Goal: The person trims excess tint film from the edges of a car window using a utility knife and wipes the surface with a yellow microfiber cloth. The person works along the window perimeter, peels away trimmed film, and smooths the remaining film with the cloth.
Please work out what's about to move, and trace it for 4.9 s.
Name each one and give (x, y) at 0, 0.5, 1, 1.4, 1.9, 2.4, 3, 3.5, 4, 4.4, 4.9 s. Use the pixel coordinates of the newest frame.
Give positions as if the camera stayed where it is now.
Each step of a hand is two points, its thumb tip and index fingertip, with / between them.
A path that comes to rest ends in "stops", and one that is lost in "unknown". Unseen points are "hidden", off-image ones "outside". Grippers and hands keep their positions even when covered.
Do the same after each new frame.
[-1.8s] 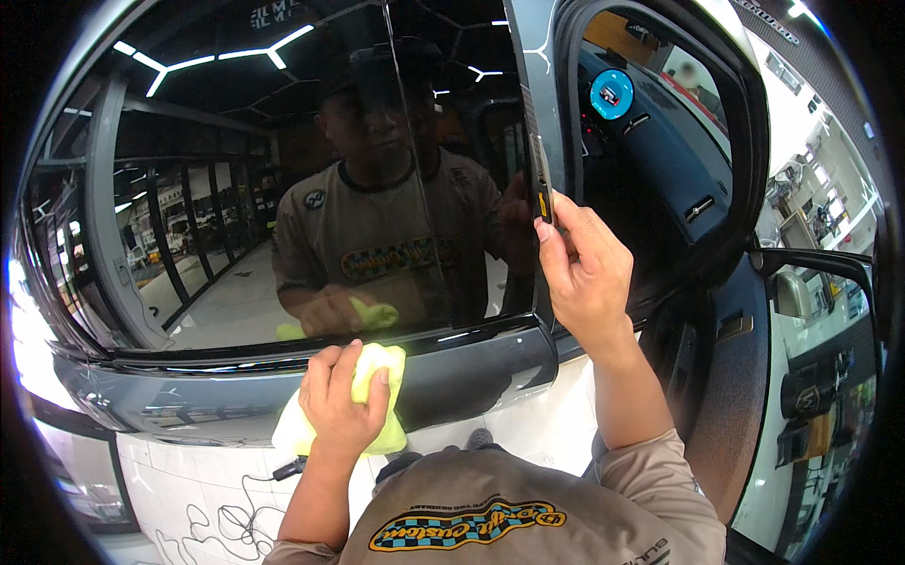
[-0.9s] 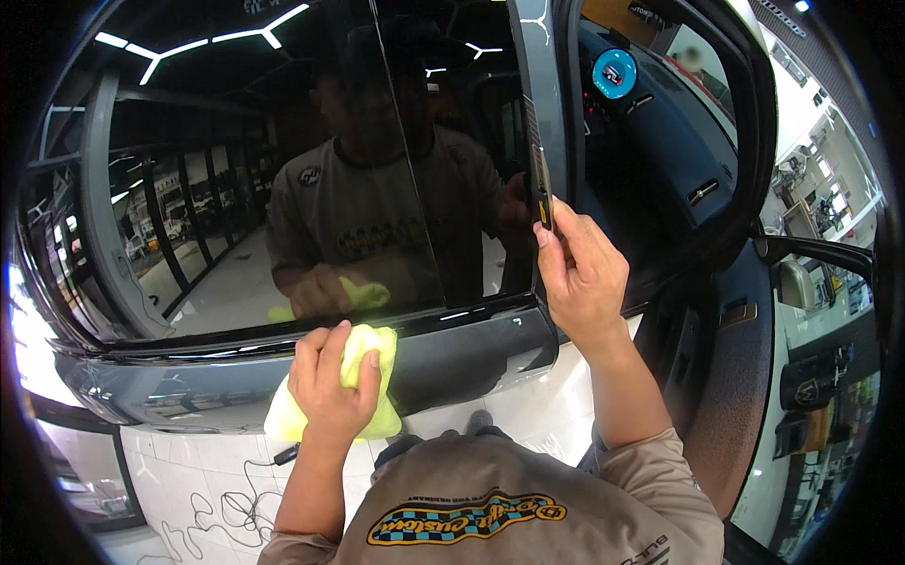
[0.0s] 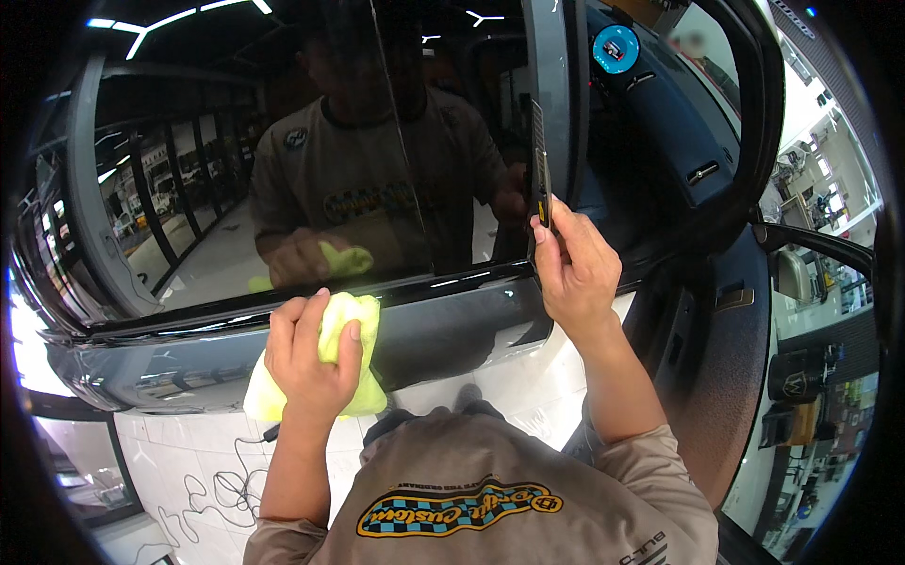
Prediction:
yellow microfiber cloth: (337, 357) (337, 357) (335, 356) (332, 359) (334, 360) (376, 201) (355, 294) (363, 351) stops
snap-off utility knife: (542, 184) (543, 190) (525, 196) (509, 215) (540, 188) (510, 204) (528, 139) outside outside outside outside
left hand: (352, 324)/(324, 293) (352, 324)/(323, 292) (344, 326)/(319, 295) (330, 328)/(306, 297) (344, 325)/(314, 280) (405, 204)/(469, 113) (450, 243)/(467, 170) (424, 314)/(408, 280) (431, 319)/(414, 284) stops
right hand: (541, 229)/(547, 197) (541, 233)/(546, 203) (529, 239)/(539, 203) (510, 244)/(524, 208) (527, 231)/(551, 197) (503, 243)/(532, 207) (519, 193)/(543, 153) outside outside outside outside

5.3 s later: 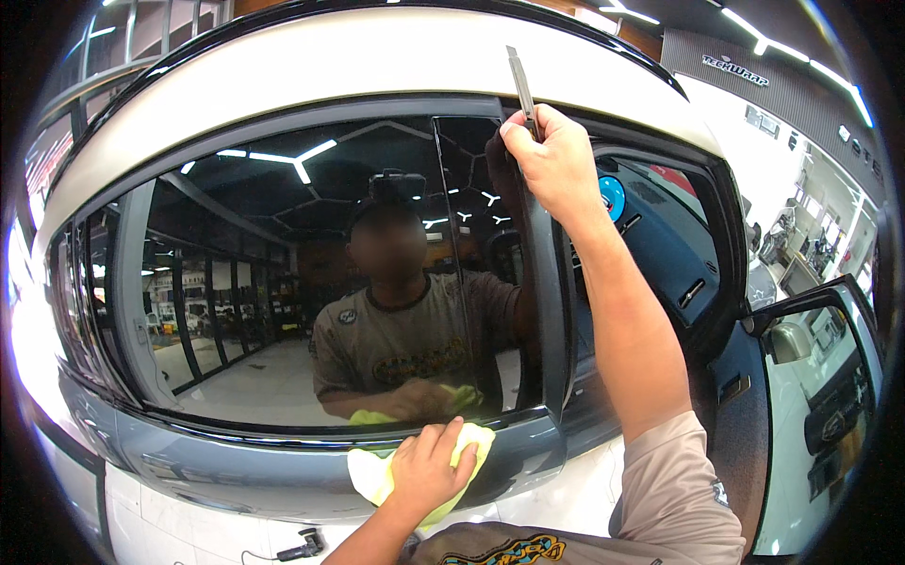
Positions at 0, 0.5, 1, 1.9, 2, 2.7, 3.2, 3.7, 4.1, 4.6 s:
yellow microfiber cloth: (421, 470) (424, 471) (423, 469) (424, 477) (423, 476) (424, 477) (399, 301) (403, 255) (404, 246) (407, 244)
snap-off utility knife: (527, 109) (556, 89) (523, 90) (504, 92) (508, 91) (584, 158) (525, 157) (510, 154) stops
left hand: (472, 448)/(460, 423) (476, 448)/(463, 422) (476, 448)/(463, 422) (482, 457)/(466, 430) (481, 457)/(466, 430) (478, 460)/(465, 435) (475, 238)/(459, 165) (489, 194)/(471, 129) (486, 190)/(468, 125) (489, 181)/(473, 124)
right hand: (508, 126)/(511, 136) (514, 114)/(522, 136) (505, 118)/(521, 135) (497, 117)/(515, 124) (499, 117)/(515, 125) (587, 156)/(569, 149) (534, 165)/(512, 146) (525, 160)/(501, 142) stops

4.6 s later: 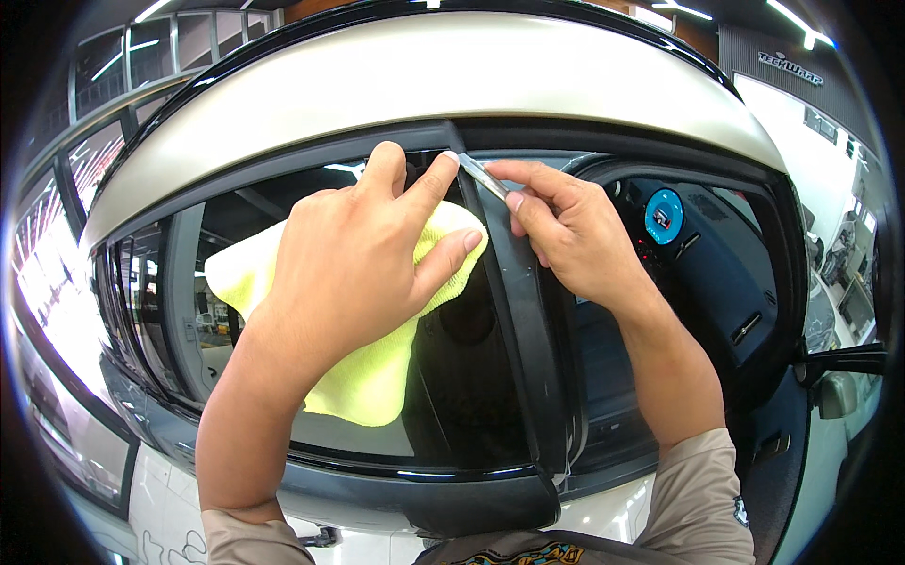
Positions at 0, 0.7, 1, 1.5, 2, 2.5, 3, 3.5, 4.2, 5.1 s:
yellow microfiber cloth: (356, 316) (359, 335) (365, 356) (382, 373) (380, 393) (368, 397) (357, 402) (371, 394) (353, 397) (338, 318)
snap-off utility knife: (501, 192) (515, 219) (531, 227) (439, 163) (463, 174) (453, 168) (516, 197) (437, 160) (731, 322) (667, 479)
left hand: (460, 238)/(441, 165) (464, 283)/(463, 185) (462, 312)/(465, 203) (411, 321)/(403, 227) (424, 333)/(418, 251) (418, 339)/(409, 257) (431, 348)/(418, 268) (408, 341)/(404, 259) (415, 343)/(409, 266) (450, 230)/(442, 151)
right hand: (517, 200)/(495, 173) (526, 229)/(502, 196) (532, 242)/(519, 213) (450, 186)/(467, 186) (464, 194)/(482, 194) (454, 189)/(476, 189) (503, 212)/(498, 198) (447, 187)/(465, 175) (705, 301)/(698, 310) (664, 488)/(667, 491)

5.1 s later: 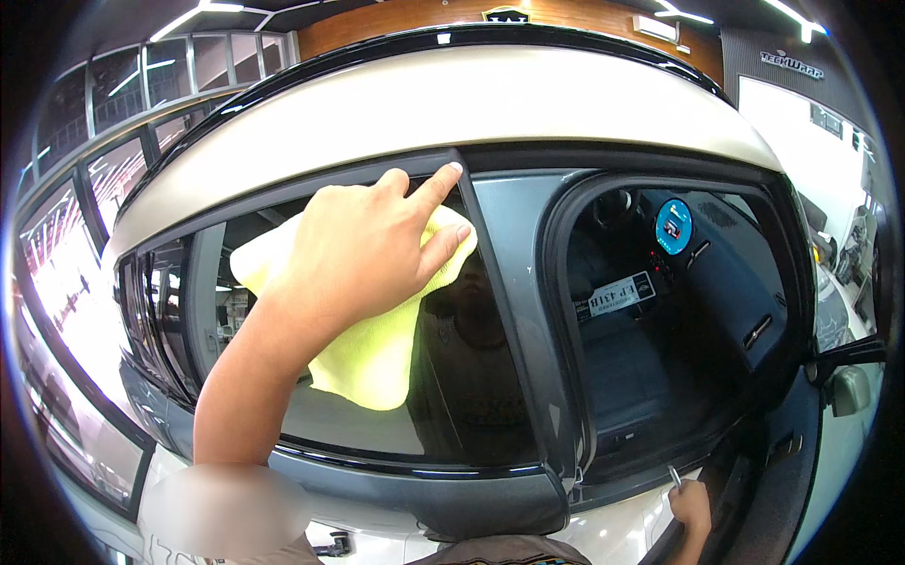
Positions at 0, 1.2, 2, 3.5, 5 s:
yellow microfiber cloth: (359, 308) (441, 480) (422, 503) stops
snap-off utility knife: (677, 482) (684, 497) (529, 290) (500, 393) (565, 372)
left hand: (454, 234)/(447, 168) (529, 498)/(532, 473) (457, 494)/(448, 472) stops
right hand: (674, 491)/(677, 494) (674, 509)/(677, 500) (513, 312)/(507, 263) (516, 391)/(509, 340) (549, 399)/(555, 373)

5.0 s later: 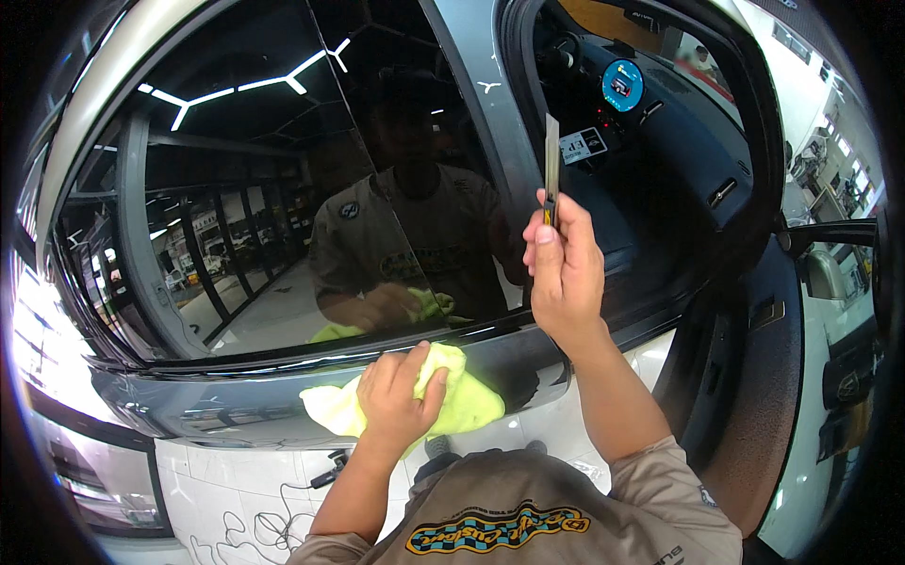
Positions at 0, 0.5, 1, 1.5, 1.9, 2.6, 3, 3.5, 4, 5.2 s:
snap-off utility knife: (550, 194) (497, 197) (525, 183) (505, 195) (505, 188) (511, 190) (514, 196) (517, 201) (524, 213) (538, 253)
right hand: (537, 229)/(537, 197) (507, 226)/(497, 177) (518, 228)/(524, 194) (503, 231)/(510, 191) (507, 229)/(512, 191) (516, 229)/(516, 195) (520, 237)/(518, 199) (521, 242)/(517, 204) (528, 254)/(524, 220) (537, 288)/(536, 256)

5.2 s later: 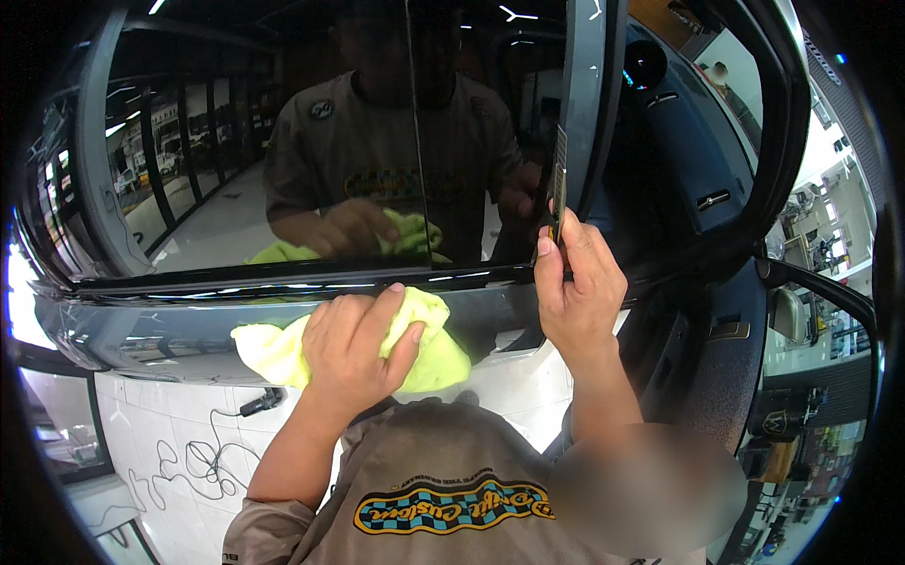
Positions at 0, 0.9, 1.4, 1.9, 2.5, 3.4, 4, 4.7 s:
snap-off utility knife: (557, 202) (551, 240) (546, 242) (549, 251) (546, 266) (541, 282) (540, 289) (542, 298)
right hand: (546, 242)/(555, 205) (539, 273)/(549, 236) (536, 275)/(545, 239) (538, 286)/(546, 250) (538, 299)/(545, 268) (536, 313)/(544, 283) (536, 317)/(544, 286) (539, 331)/(545, 296)

